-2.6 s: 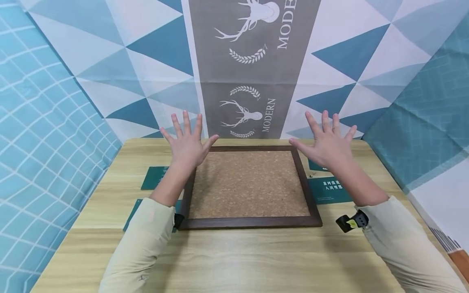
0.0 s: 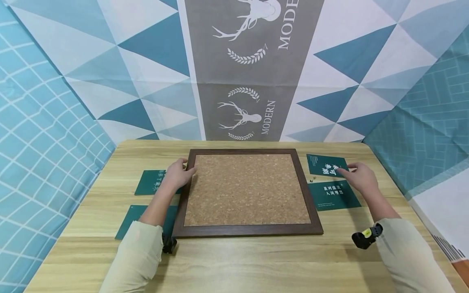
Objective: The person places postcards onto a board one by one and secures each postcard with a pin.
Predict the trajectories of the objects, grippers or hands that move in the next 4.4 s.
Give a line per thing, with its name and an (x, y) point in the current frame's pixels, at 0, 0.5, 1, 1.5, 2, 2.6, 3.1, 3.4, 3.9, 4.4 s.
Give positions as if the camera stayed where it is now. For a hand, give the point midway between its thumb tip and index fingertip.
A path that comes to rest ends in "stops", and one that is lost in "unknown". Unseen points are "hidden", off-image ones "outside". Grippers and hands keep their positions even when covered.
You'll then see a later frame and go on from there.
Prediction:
green postcard with white calligraphy: (328, 165) (328, 165) (329, 165) (329, 164) (330, 164) (332, 162) (332, 159) (329, 158) (317, 156) (303, 155)
right hand: (343, 169) (349, 174) (348, 176) (345, 180) (348, 180) (350, 169) (353, 167) (349, 163) (335, 159) (321, 155)

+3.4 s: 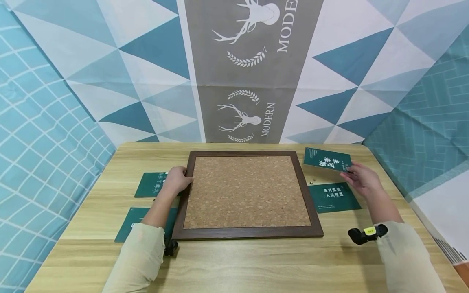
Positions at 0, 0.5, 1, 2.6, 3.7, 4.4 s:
green postcard with white calligraphy: (328, 160) (316, 157) (302, 156) (263, 159) (248, 162) (240, 162)
right hand: (348, 165) (335, 160) (321, 157) (281, 160) (264, 164) (255, 164)

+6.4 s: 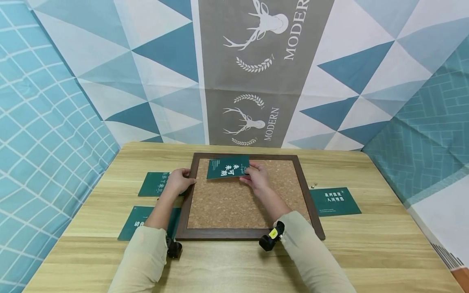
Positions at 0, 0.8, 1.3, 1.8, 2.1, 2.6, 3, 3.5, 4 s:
right hand: (242, 168) (240, 170) (239, 172) (237, 175) (236, 176) (236, 177) (237, 177) (242, 174) (246, 174)

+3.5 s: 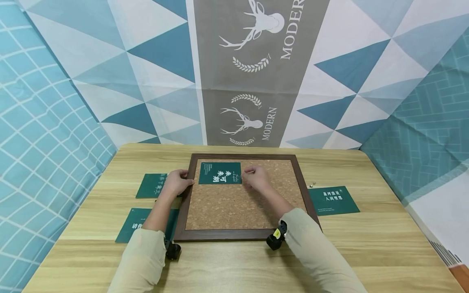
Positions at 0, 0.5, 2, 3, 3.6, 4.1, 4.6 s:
right hand: (240, 174) (244, 174) (263, 174) (281, 173) (291, 174) (301, 175) (308, 177)

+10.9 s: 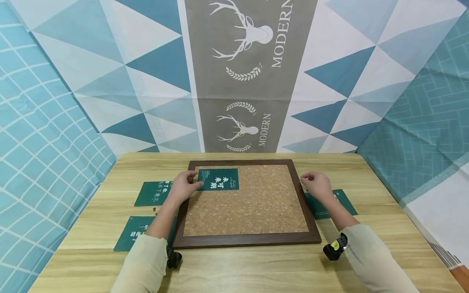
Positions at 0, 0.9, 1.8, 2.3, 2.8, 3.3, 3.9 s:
small metal pushpin: (300, 179) (290, 178) (277, 179) (268, 179) (260, 180) (249, 181) (244, 183)
left hand: (194, 178) (203, 179) (209, 181) (210, 184) stops
right hand: (299, 179) (288, 179) (275, 180) (266, 180) (257, 181) (246, 183) (241, 185)

